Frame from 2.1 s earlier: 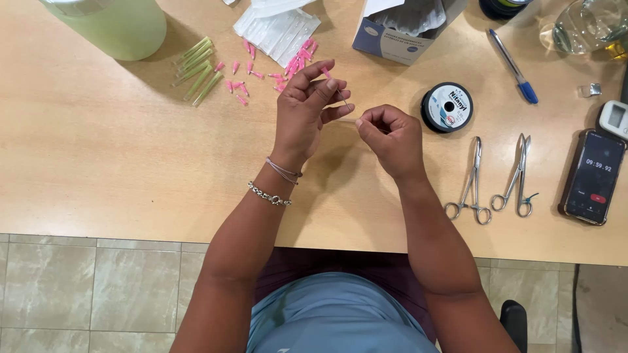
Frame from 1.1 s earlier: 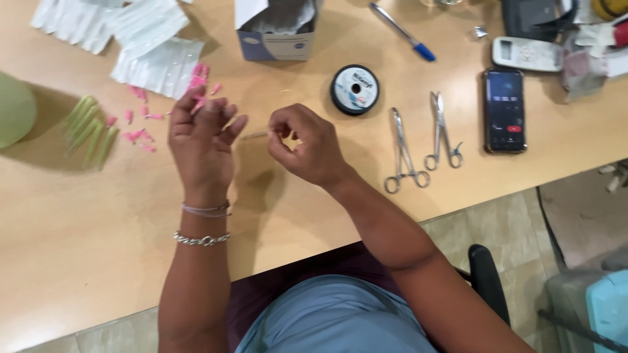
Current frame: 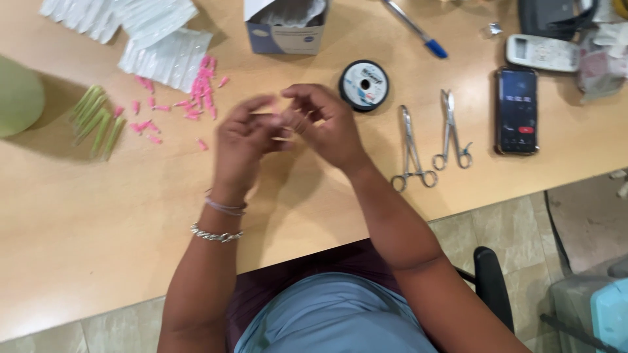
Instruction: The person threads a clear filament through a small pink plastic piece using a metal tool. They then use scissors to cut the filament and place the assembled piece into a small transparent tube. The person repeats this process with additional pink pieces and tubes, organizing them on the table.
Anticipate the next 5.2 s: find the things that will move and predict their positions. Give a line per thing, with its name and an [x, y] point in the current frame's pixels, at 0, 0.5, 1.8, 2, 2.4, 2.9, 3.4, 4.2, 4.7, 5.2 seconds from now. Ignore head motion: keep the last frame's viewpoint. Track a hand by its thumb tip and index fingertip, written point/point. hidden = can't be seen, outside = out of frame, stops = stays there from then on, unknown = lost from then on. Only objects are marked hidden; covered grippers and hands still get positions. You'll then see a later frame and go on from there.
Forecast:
pink plastic needle hub: [276, 106] [291, 119] [291, 118] [289, 117] [292, 119] [292, 119] [292, 119] [293, 120] [291, 119] [277, 122]
thin metal needle: [271, 125] [295, 141] [293, 146] [291, 145] [294, 147] [293, 147] [293, 148] [294, 146] [292, 142] [297, 138]
clear nylon filament: [286, 106] [319, 83] [313, 78] [301, 85] [309, 180] [302, 171] [300, 97] [301, 96] [295, 104] [270, 99]
left hand: [279, 119]/[271, 101] [294, 131]/[294, 114] [292, 130]/[294, 112] [292, 129]/[292, 111] [294, 130]/[292, 111] [293, 130]/[292, 112] [293, 130]/[292, 112] [294, 130]/[293, 112] [292, 128]/[292, 111] [278, 122]/[278, 118]
right hand: [280, 115]/[286, 94] [371, 57]/[375, 62] [388, 44]/[385, 48] [335, 66]/[329, 65] [308, 90]/[313, 93] [293, 104]/[295, 95] [299, 98]/[298, 90] [299, 99]/[299, 97] [302, 96]/[297, 93] [395, 182]/[409, 168]

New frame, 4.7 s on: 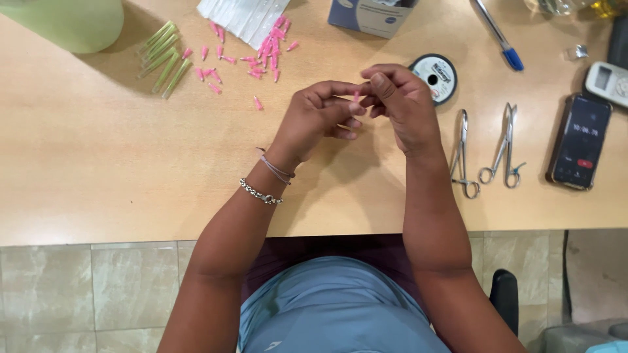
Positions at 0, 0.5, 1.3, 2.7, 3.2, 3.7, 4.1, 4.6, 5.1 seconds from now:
pink plastic needle hub: [356, 97] [342, 97] [354, 100] [350, 89] [348, 89] [353, 96] [350, 96] [351, 96] [348, 91]
thin metal needle: [351, 120] [357, 117] [380, 95] [374, 85] [372, 85] [377, 90] [373, 89] stops
clear nylon filament: [364, 82] [342, 71] [335, 83] [327, 46] [326, 47] [325, 49] [320, 54] [320, 60] [323, 59]
curved steel forceps: [461, 155] [461, 154] [457, 166] [356, 128] [356, 128] [357, 129] [356, 128] [357, 129] [351, 124]
left hand: [356, 105]/[358, 89] [344, 96]/[344, 93] [352, 104]/[347, 98] [345, 92]/[348, 82] [344, 91]/[347, 93] [350, 97]/[351, 98] [347, 98]/[349, 97] [348, 97]/[349, 100] [341, 90]/[348, 93]
right hand: [374, 75]/[367, 72] [440, 184]/[456, 174] [419, 197]/[453, 190] [333, 161]/[351, 167] [334, 161]/[353, 168] [333, 170]/[353, 168] [335, 162]/[353, 168] [334, 164]/[353, 169] [326, 153]/[347, 165]

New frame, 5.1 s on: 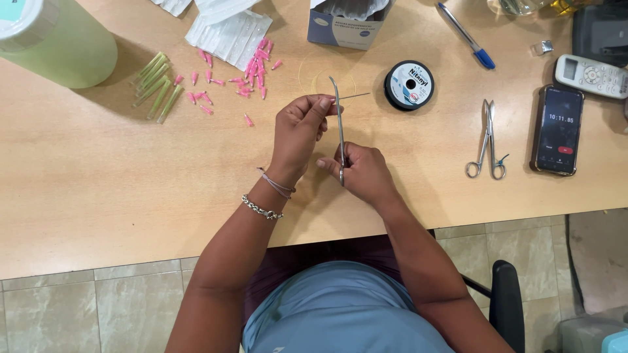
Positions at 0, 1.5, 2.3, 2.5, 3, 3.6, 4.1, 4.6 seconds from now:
pink plastic needle hub: [333, 100] [342, 107] [338, 108] [340, 108] [256, 61] hidden hidden hidden
thin metal needle: [354, 96] [364, 100] [352, 101] [364, 101] [402, 75] [451, 44] [327, 97] [328, 109]
curved steel forceps: [341, 131] [352, 152] [383, 153] [396, 144] stops
left hand: [326, 100]/[333, 102] [339, 105]/[343, 106] [330, 105]/[338, 108] [334, 106]/[339, 110] [258, 73]/[261, 72] [230, 77]/[219, 63] [316, 99]/[309, 85] [327, 107]/[328, 100]
right hand: [319, 160]/[339, 170] [326, 196]/[353, 177] [367, 143]/[370, 121] [340, 110]/[346, 100] [455, 48]/[464, 44] [433, 37]/[426, 48] [336, 92]/[341, 91] [344, 90]/[351, 81]

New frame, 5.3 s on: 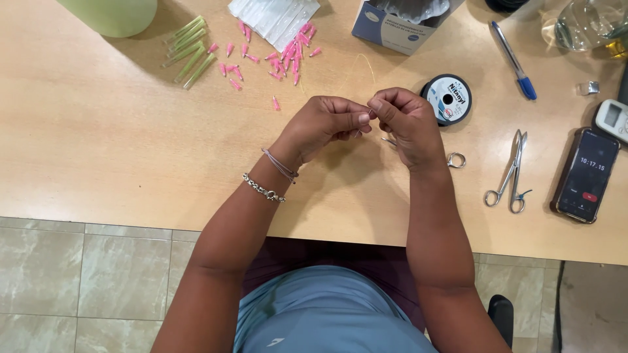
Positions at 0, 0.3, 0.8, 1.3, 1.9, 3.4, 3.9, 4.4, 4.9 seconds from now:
thin metal needle: [365, 118] [363, 124] [367, 125] [366, 123] [367, 122] [456, 121] [488, 114] [489, 126] [468, 127]
clear nylon filament: [366, 62] [369, 74] [370, 79] [356, 65] [357, 63] [454, 84] [482, 75] [496, 99] hidden
steel scissors with teal tie: [514, 173] [514, 173] [514, 173] [514, 173] [514, 173] [510, 177] [503, 198] [470, 168] [505, 176]
left hand: [369, 119]/[371, 113] [369, 123]/[371, 113] [371, 126]/[373, 118] [370, 125]/[373, 117] [369, 124]/[373, 117] [455, 114]/[452, 111] [488, 98]/[486, 96] [493, 114]/[487, 112] [469, 111]/[466, 110]
right hand: [373, 103]/[374, 106] [376, 100]/[373, 101] [381, 96]/[383, 100] [377, 100]/[380, 106] [380, 99]/[381, 101] [499, 205]/[517, 199] [455, 204]/[485, 196] [427, 186]/[457, 191] [480, 210]/[513, 197]

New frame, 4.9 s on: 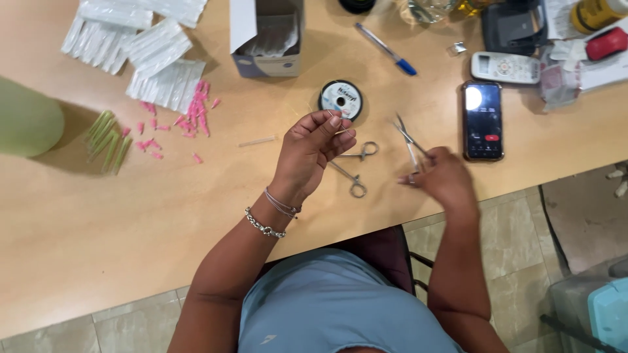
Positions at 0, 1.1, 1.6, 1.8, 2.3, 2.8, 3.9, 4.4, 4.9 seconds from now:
thin metal needle: [342, 128] [281, 141] [280, 146] [280, 146] [279, 144] [279, 141] [280, 144] [291, 142] [294, 144]
clear nylon filament: hidden [261, 120] [268, 107] [267, 107] [268, 108] [271, 118] [277, 119] [297, 112] [279, 105]
curved steel forceps: [346, 167] [346, 167] [346, 167] [346, 167] [346, 167] [346, 167] [348, 165] [298, 160] [302, 156]
left hand: [336, 117]/[337, 115] [280, 141]/[284, 136] [281, 140]/[284, 137] [280, 141]/[283, 138] [281, 142]/[283, 138] [279, 141]/[281, 135] [280, 144]/[283, 132] [289, 148]/[290, 139] [291, 151]/[291, 143]
right hand: [400, 183]/[426, 161] [277, 125]/[276, 124] [278, 121]/[278, 124] [279, 120]/[280, 124] [280, 117]/[282, 119] [284, 122]/[280, 121] [332, 210]/[343, 186] [315, 199]/[292, 194] [321, 196]/[295, 192]

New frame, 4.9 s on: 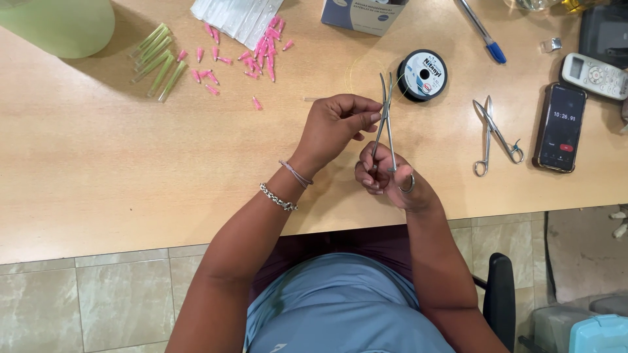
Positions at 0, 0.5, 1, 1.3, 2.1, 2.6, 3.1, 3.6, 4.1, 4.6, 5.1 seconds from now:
clear nylon filament: [378, 61] [373, 61] [368, 62] [370, 63] [358, 68] [354, 67] [398, 76] [410, 83] [408, 92] stops
left hand: [377, 116]/[376, 108] [376, 118]/[378, 109] [377, 118]/[380, 108] [377, 118]/[379, 108] [377, 117]/[380, 107] [377, 115]/[378, 105] [368, 106]/[371, 101] [374, 109]/[376, 103] [374, 114]/[380, 102] stops
right hand: [414, 171]/[365, 165] [404, 169]/[368, 171] [409, 174]/[365, 175] [408, 173]/[367, 175] [409, 172]/[371, 178] [385, 167]/[381, 180] [407, 173]/[361, 174] [415, 168]/[358, 171] [420, 160]/[362, 170] [423, 160]/[370, 174] [408, 160]/[374, 177]

